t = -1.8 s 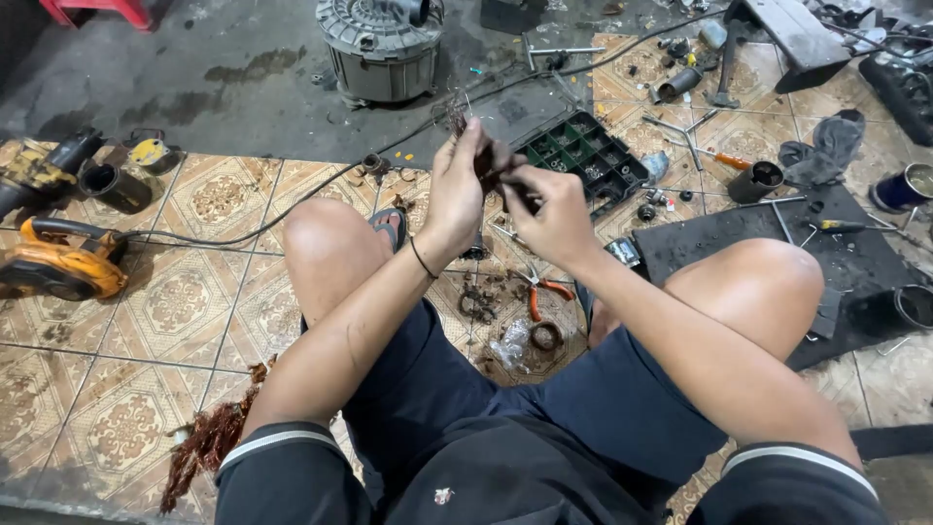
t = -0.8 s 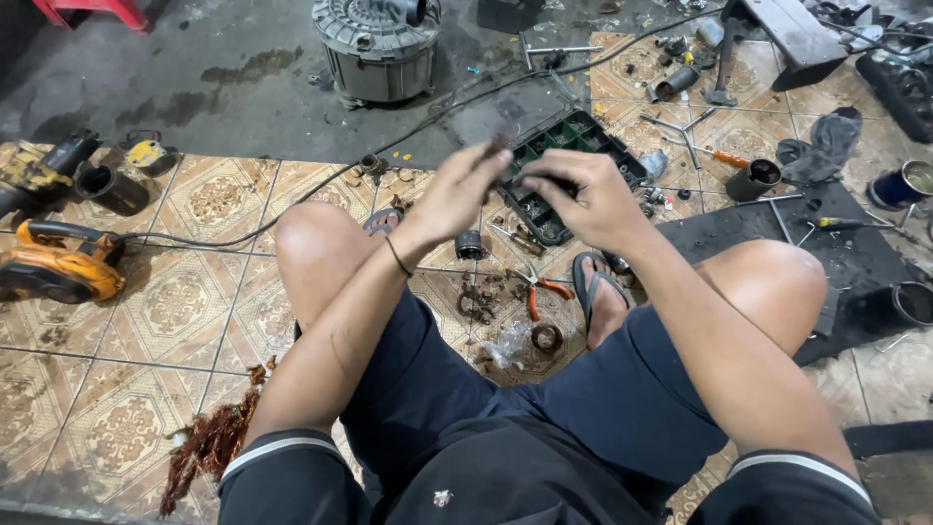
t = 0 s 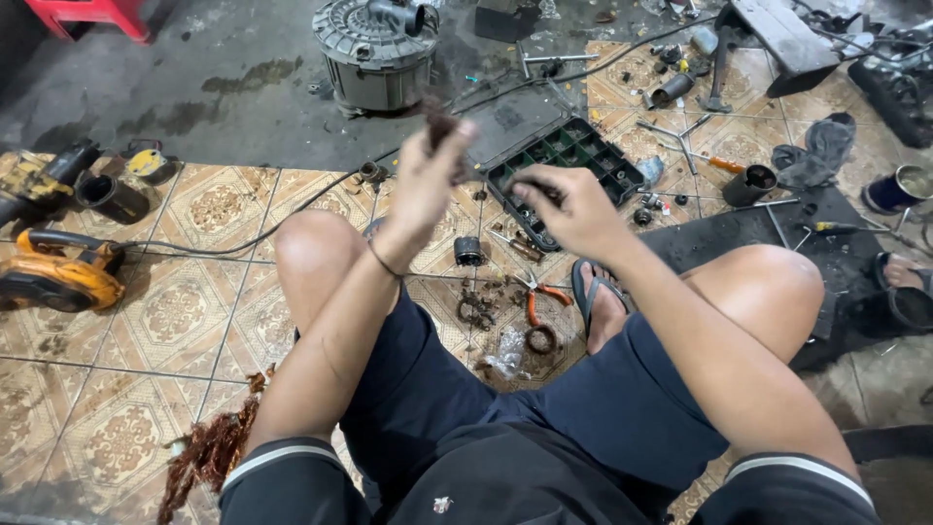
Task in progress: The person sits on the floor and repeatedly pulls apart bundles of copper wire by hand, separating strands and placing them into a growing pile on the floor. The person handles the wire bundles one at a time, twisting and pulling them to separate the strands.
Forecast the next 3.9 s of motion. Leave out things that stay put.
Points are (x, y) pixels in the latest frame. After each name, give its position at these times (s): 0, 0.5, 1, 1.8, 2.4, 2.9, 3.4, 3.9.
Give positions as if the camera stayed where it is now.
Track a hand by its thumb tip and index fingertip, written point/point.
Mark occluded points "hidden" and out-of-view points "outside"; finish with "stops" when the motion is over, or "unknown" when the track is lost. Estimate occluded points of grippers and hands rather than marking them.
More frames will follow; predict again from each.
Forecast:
dark copper wire bundle: (442, 139) (480, 155) (408, 129) (486, 151) (466, 145) (382, 127) (486, 157) (510, 172)
left hand: (474, 126)/(473, 143) (491, 140)/(502, 159) (403, 92)/(407, 137) (494, 135)/(517, 146) (467, 128)/(489, 131) (356, 97)/(383, 115) (506, 141)/(509, 144) (527, 179)/(519, 211)
right hand: (516, 188)/(507, 188) (505, 184)/(495, 178) (516, 216)/(512, 228) (531, 153)/(523, 142) (503, 173)/(498, 167) (497, 225)/(495, 222) (522, 159)/(511, 161) (531, 165)/(520, 159)

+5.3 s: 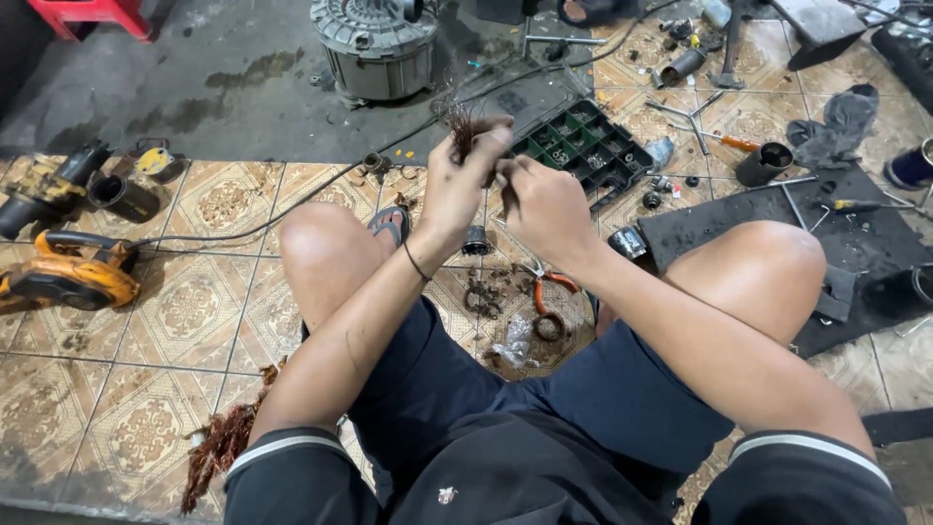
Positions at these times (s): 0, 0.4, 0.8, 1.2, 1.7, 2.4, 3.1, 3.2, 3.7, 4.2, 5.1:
dark copper wire bundle: (466, 140) (464, 139) (489, 140) (483, 132) (447, 127) (512, 160) (468, 137) (473, 146) (464, 152) (464, 140) (446, 138)
left hand: (509, 131)/(510, 119) (501, 141)/(491, 133) (519, 148)/(521, 132) (520, 168)/(505, 158) (444, 108)/(485, 124) (514, 176)/(515, 210) (483, 148)/(502, 126) (500, 156)/(488, 168) (497, 150)/(485, 179) (486, 124)/(508, 125) (446, 113)/(459, 151)
right hand: (502, 183)/(501, 178) (506, 192)/(502, 184) (528, 198)/(528, 196) (531, 198)/(542, 198) (500, 190)/(499, 182) (544, 159)/(546, 158) (530, 160)/(531, 158) (524, 172)/(517, 164) (508, 168)/(507, 158) (497, 167)/(499, 160) (498, 188)/(490, 178)

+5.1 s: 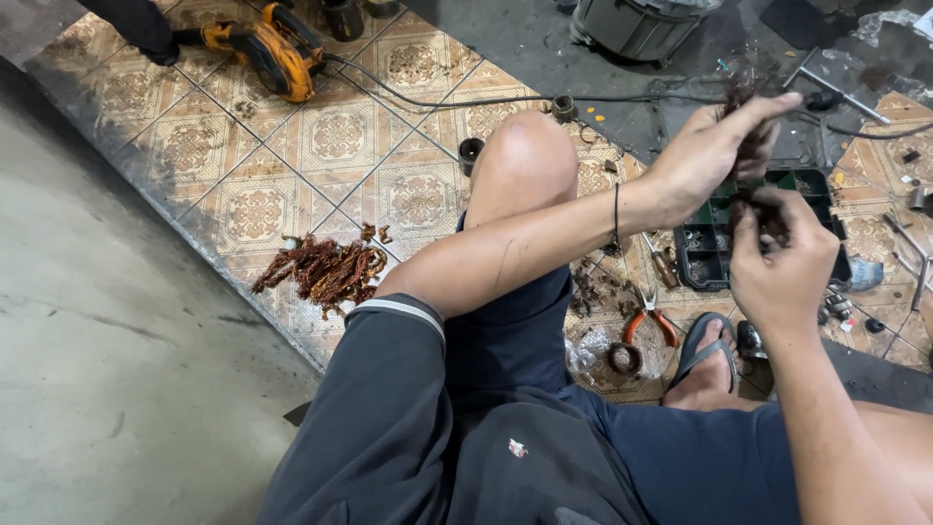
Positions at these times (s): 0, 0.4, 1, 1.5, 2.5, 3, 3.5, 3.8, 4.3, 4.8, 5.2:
dark copper wire bundle: (745, 128) (747, 132) (780, 165) (778, 181) (766, 171) (717, 118) (772, 195) (772, 209) (778, 200) (755, 116) (757, 149)
left hand: (787, 103)/(759, 151) (763, 77)/(784, 123) (804, 139)/(819, 190) (806, 146)/(812, 172) (815, 148)/(825, 176) (757, 62)/(742, 109) (801, 253)/(775, 212) (785, 237)/(770, 231) (808, 220)/(780, 227) (806, 93)/(767, 140) (788, 93)/(792, 121)
right hand: (747, 211)/(746, 195) (746, 209)/(744, 199) (757, 202)/(764, 159) (764, 201)/(755, 199) (736, 205)/(722, 217) (715, 241)/(713, 233) (793, 209)/(791, 210) (792, 217)/(797, 215) (820, 202)/(828, 209) (826, 206)/(828, 193) (751, 192)/(748, 183)

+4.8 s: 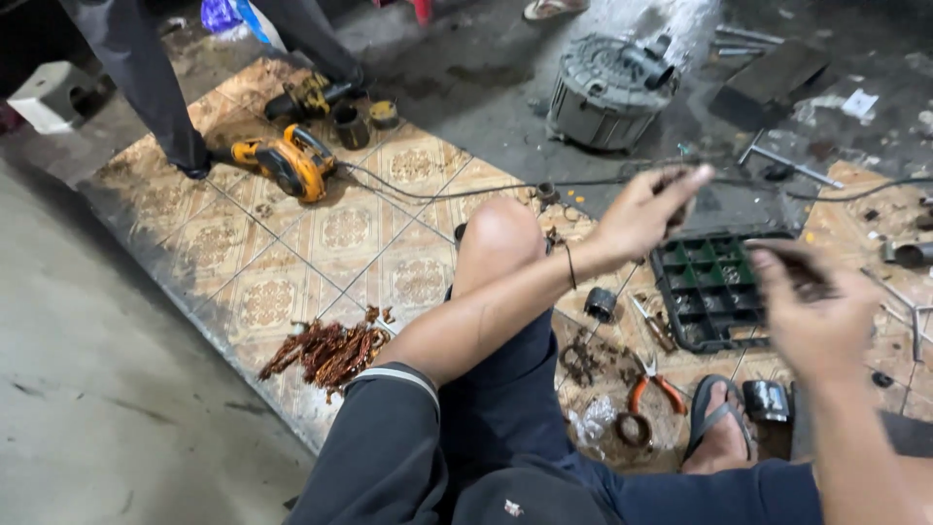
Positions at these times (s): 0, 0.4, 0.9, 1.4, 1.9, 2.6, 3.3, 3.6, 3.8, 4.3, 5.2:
dark copper wire bundle: (674, 193) (691, 217) (641, 176) (710, 227) (718, 257) (683, 206) (687, 200) (724, 247) (720, 247) (644, 168) (628, 162)
left hand: (705, 173)/(689, 210) (705, 173)/(717, 194) (683, 146)/(675, 155) (747, 221)/(718, 253) (745, 262)/(713, 288) (709, 169)/(709, 205) (715, 190)/(720, 202) (751, 273)/(741, 281) (758, 252)/(759, 267) (657, 132)/(664, 167) (626, 112)/(643, 148)
right hand: (758, 260)/(757, 249) (692, 252)/(687, 245) (687, 287)/(681, 312) (736, 266)/(727, 257) (747, 262)/(744, 256) (694, 260)/(689, 252) (741, 257)/(729, 251) (763, 244)/(769, 237) (763, 250)/(768, 234) (717, 258)/(704, 248) (713, 289)/(707, 283)

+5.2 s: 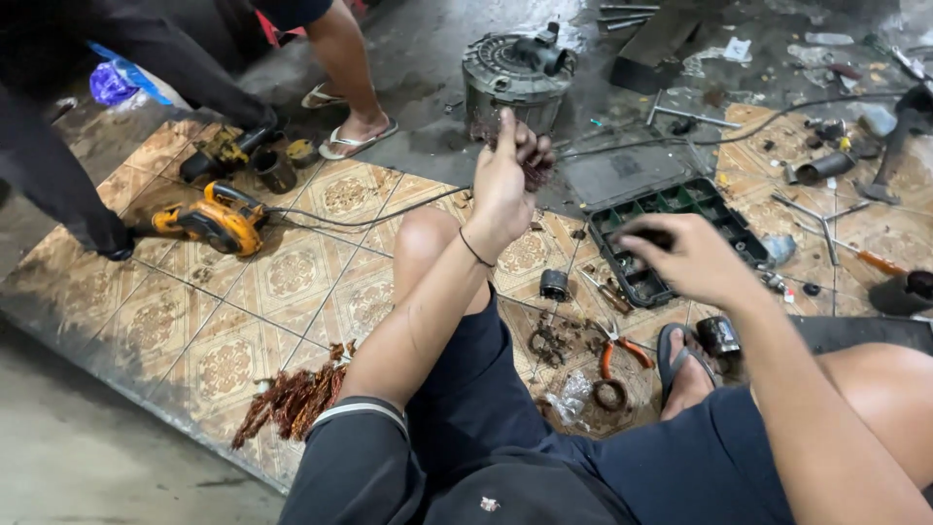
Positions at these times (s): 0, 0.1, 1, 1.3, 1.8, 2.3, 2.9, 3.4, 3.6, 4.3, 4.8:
dark copper wire bundle: (518, 152) (508, 149) (595, 194) (540, 150) (520, 149) (613, 206) (536, 153) (561, 162) (550, 157) (560, 165) (509, 149)
left hand: (503, 107)/(527, 135) (491, 103)/(507, 138) (619, 171)/(622, 185) (543, 119)/(551, 158) (520, 113)/(542, 126) (644, 229)/(635, 221) (540, 119)/(552, 144) (619, 163)/(606, 164) (569, 131)/(580, 165) (591, 147)/(599, 169) (513, 106)/(517, 143)
right hand: (620, 249)/(615, 246) (648, 236)/(639, 232) (649, 206)/(639, 198) (610, 226)/(600, 216) (595, 241)/(588, 237) (638, 209)/(631, 210) (624, 221)/(615, 210) (593, 229)/(584, 223) (590, 237)/(577, 229) (587, 245)/(577, 237) (606, 272)/(600, 268)

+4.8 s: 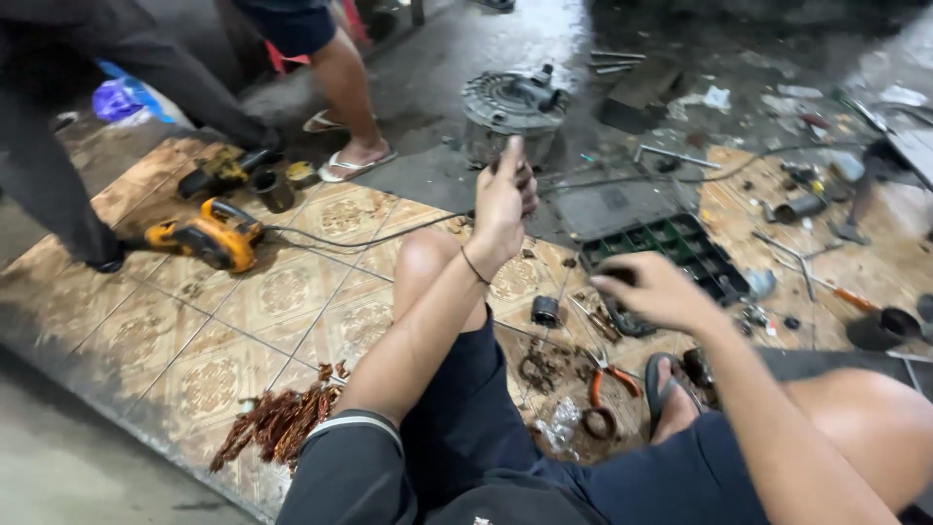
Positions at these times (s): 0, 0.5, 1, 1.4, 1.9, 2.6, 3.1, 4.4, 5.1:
dark copper wire bundle: (510, 175) (606, 235) (593, 231) (532, 183) (539, 178) (557, 200) (569, 200) (603, 237) (601, 243)
left hand: (516, 136)/(518, 170) (634, 249)/(629, 257) (614, 231)/(592, 255) (549, 152)/(546, 184) (558, 154)/(555, 191) (583, 175)/(576, 200) (619, 205)/(597, 198) (632, 259)/(627, 246) (620, 251)/(592, 267)
right hand: (599, 294)/(594, 290) (639, 233)/(629, 227) (637, 227)/(642, 219) (599, 269)/(591, 256) (663, 206)/(653, 198) (624, 237)/(620, 227) (596, 256)/(586, 244) (630, 229)/(626, 230) (626, 234)/(623, 207)

